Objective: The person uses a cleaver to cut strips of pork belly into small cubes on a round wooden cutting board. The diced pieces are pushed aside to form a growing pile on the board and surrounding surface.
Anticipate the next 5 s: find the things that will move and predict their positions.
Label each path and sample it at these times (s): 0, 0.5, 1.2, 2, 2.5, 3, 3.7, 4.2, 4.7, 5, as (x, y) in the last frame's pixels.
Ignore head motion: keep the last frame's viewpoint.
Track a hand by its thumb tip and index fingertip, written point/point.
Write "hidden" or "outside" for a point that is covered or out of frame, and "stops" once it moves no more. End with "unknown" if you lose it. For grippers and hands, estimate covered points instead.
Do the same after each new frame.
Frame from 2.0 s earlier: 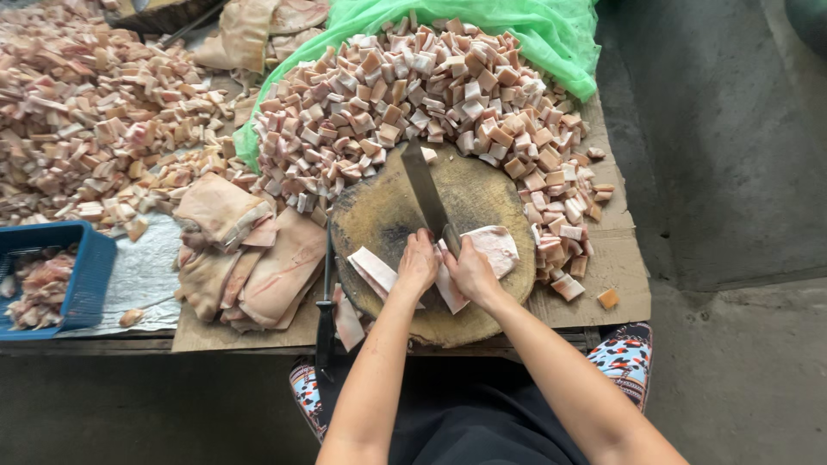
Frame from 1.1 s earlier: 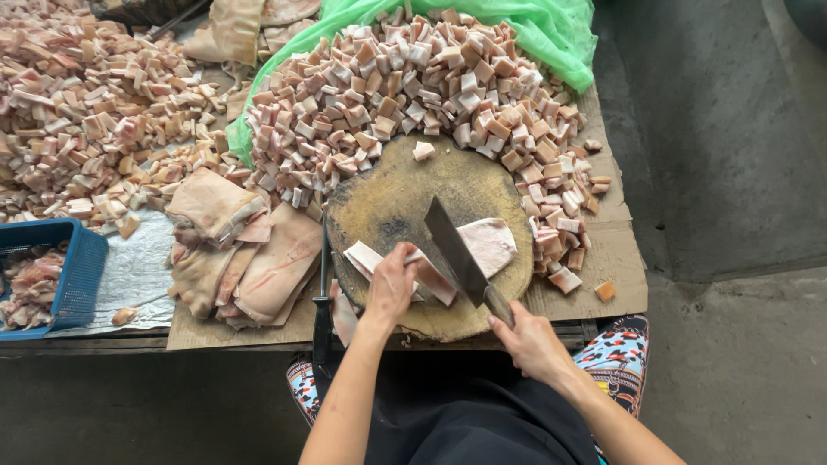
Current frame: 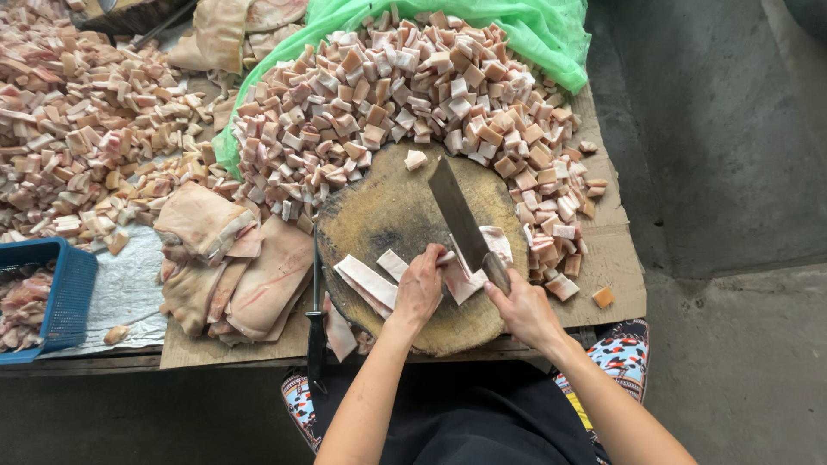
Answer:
cleaver: (461, 220) (468, 256) (469, 228) (516, 193) (508, 248) (482, 254) (457, 266) (445, 277) (516, 260) (496, 185)
pork belly slab: (476, 262) (488, 255) (488, 255) (488, 255) (488, 255) (462, 273) (464, 275) (456, 247) (461, 252) (464, 255)
pork belly strip: hidden (454, 282) (464, 282) (474, 281) (425, 284) (404, 281) stops
pork belly strip: hidden hidden hidden hidden hidden hidden hidden (408, 274) (386, 266) (386, 266)
left hand: (439, 264)/(440, 250) (439, 272)/(437, 259) (445, 247)/(438, 230) (459, 271)/(459, 260) (410, 272)/(408, 259) (395, 263)/(388, 242) (432, 261)/(432, 254) (391, 265)/(381, 254) (444, 243)/(442, 241) (448, 259)/(442, 255)
right hand: (487, 285)/(497, 287) (492, 314)/(506, 306) (487, 294)/(506, 287) (535, 308)/(546, 300) (536, 328)/(547, 321) (513, 319)/(523, 310) (500, 327)/(514, 318) (493, 328)/(502, 304) (534, 327)/(545, 315) (525, 289)/(536, 275)

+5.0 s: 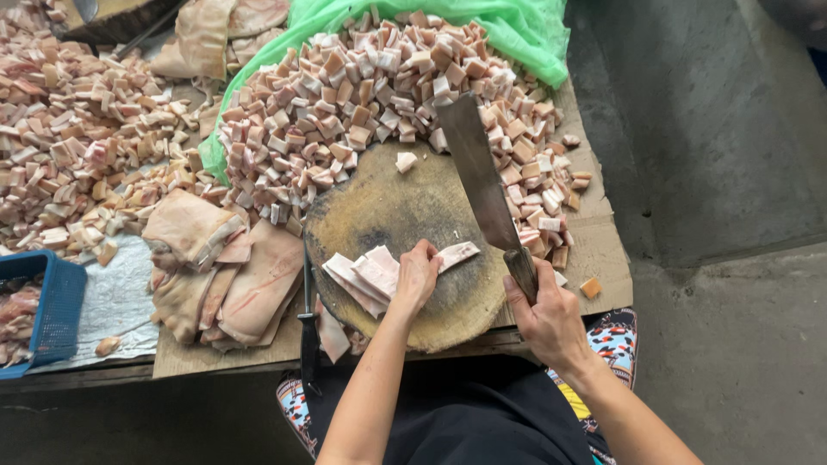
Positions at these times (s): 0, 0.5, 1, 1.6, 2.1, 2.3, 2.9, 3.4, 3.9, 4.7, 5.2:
cleaver: (482, 183) (456, 200) (446, 229) (471, 259) (487, 172) (455, 237) (442, 239) (447, 260) (493, 253) (455, 195) (460, 170)
pork belly slab: (455, 254) (449, 261) (442, 268) hidden hidden hidden hidden hidden hidden hidden hidden
pork belly strip: (380, 269) (380, 269) (380, 269) (405, 279) (455, 257) (452, 259) (451, 261) hidden hidden hidden hidden
pork belly strip: hidden hidden hidden hidden (378, 279) (378, 279) (378, 279) (396, 294) (384, 297) (447, 252) (447, 255)
left hand: (439, 258)/(433, 254) (438, 259)/(435, 259) (431, 255)/(431, 254) (392, 266)/(389, 251) (438, 264)/(433, 261) (435, 261)/(432, 259) (439, 261)/(438, 258) (397, 256)/(383, 244) (368, 283)/(370, 269) (424, 260)/(421, 254) (431, 259)/(429, 256)
right hand: (513, 286)/(525, 271) (491, 281)/(504, 274) (480, 296)/(493, 283) (504, 321)/(517, 314) (515, 278)/(527, 270) (481, 297)/(498, 285) (472, 297)/(492, 286) (490, 327)/(503, 317) (521, 317)/(534, 307) (485, 274)/(501, 267) (489, 270)/(500, 272)

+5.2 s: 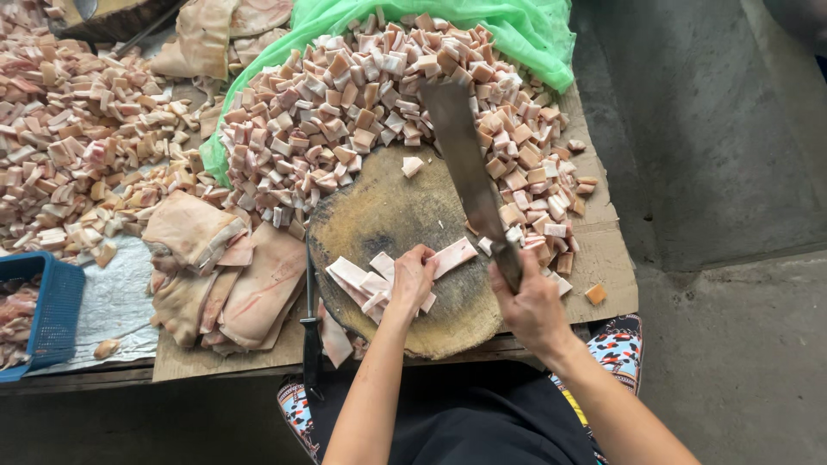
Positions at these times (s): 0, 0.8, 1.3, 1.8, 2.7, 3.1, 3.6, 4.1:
cleaver: (467, 172) (455, 229) (444, 236) (459, 241) (467, 197) (452, 235) (445, 238) (438, 248)
pork belly strip: (385, 266) (385, 266) (385, 266) (412, 292) (438, 262) (430, 271) (427, 273) (430, 280)
left hand: (435, 260)/(432, 258) (437, 257)/(435, 253) (436, 251)/(434, 246) (396, 254)/(383, 241) (411, 267)/(404, 264) (411, 272)/(405, 266) (417, 270)/(413, 267) (424, 270)/(420, 266)
right hand: (496, 273)/(506, 275) (483, 289)/(500, 288) (474, 295)/(493, 290) (496, 312)/(511, 303) (505, 295)/(516, 289) (483, 295)/(497, 287) (477, 298)/(491, 299) (465, 304)/(484, 298)

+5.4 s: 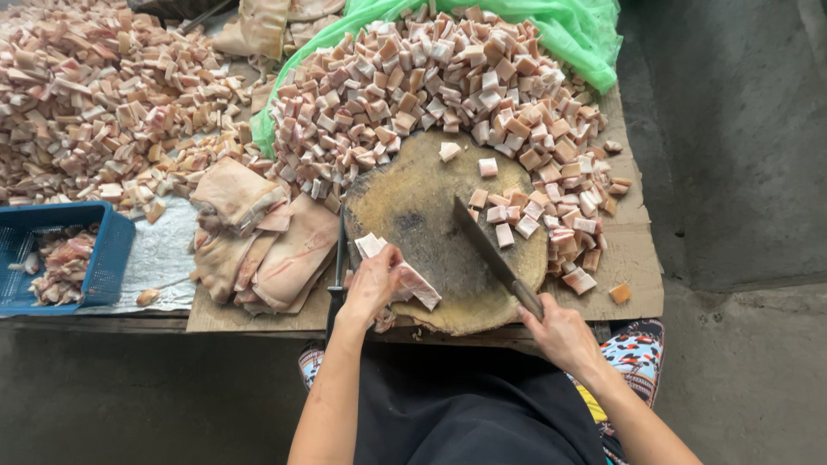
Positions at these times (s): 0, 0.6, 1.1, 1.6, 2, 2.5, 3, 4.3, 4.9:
cleaver: (487, 251) (493, 197) (472, 217) (454, 229) (439, 229) (459, 236) (494, 248) (476, 209) (468, 199)
pork belly strip: (408, 279) (455, 248) (449, 254) (445, 253) (444, 260) hidden hidden hidden hidden
pork belly strip: (370, 248) (370, 248) (370, 248) (370, 248) (370, 248) (391, 261) (396, 264) (446, 250) (448, 258)
left hand: (404, 268)/(398, 259) (436, 254)/(431, 252) (434, 254)/(430, 251) (435, 255)/(432, 252) (436, 258)/(432, 256) (367, 234)/(353, 226) (381, 249)/(367, 232) (425, 259)/(423, 255) (435, 263)/(431, 260)
right hand: (520, 309)/(537, 306) (523, 278)/(532, 270) (501, 279)/(516, 270) (481, 283)/(495, 273) (465, 290)/(483, 285) (496, 308)/(504, 293) (521, 307)/(537, 303) (507, 276)/(522, 273) (500, 280)/(514, 277)

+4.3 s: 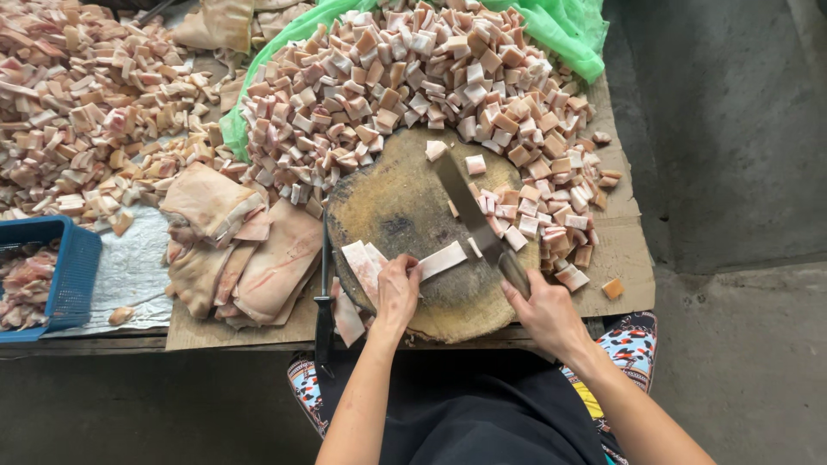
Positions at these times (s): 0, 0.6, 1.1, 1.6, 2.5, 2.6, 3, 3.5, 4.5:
cleaver: (470, 213) (462, 203) (451, 213) (443, 242) (496, 253) (495, 258) (489, 256) (447, 243) (443, 252)
pork belly strip: (363, 269) (363, 269) (363, 269) (363, 269) (411, 272) (445, 248) (426, 268) (424, 272) (444, 270)
left hand: (418, 265)/(415, 261) (428, 268)/(424, 265) (430, 268)/(429, 261) (421, 265)/(416, 251) (401, 265)/(402, 256) (415, 251)/(415, 245) (403, 271)/(394, 269) (403, 275)/(397, 273) (427, 273)/(422, 268)
right hand: (505, 285)/(520, 279) (498, 289)/(512, 284) (491, 294)/(504, 285) (483, 306)/(494, 306) (526, 320)/(542, 320) (524, 324)/(538, 316) (516, 318)/(527, 306) (477, 298)/(491, 291) (472, 311)/(492, 301)

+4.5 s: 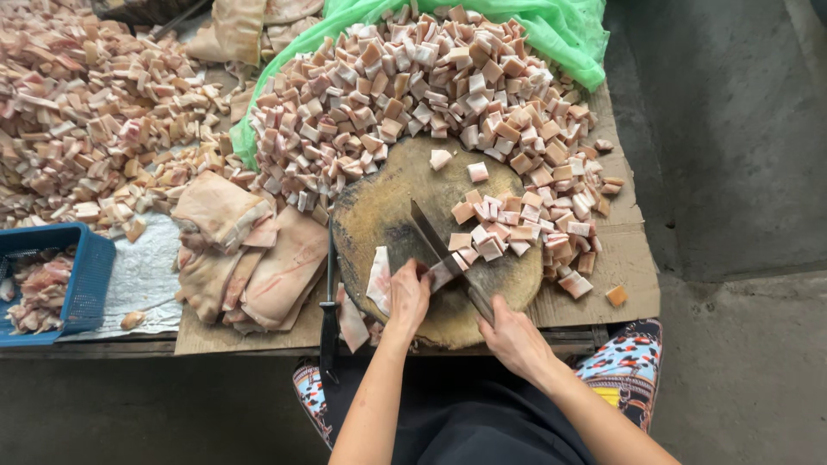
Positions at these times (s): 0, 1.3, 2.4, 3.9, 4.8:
cleaver: (443, 253) (446, 282) (437, 240) (416, 258) (538, 241)
tapered pork belly strip: (379, 279) (391, 278) (422, 286) (424, 279) hidden
left hand: (428, 275)/(423, 270) (403, 293)/(382, 284) (413, 300)/(405, 285) (418, 285)/(409, 277) (527, 287)/(492, 236)
right hand: (472, 310)/(491, 301) (493, 344)/(502, 337) (475, 306)/(487, 298) (453, 320)/(471, 308) (548, 305)/(569, 295)

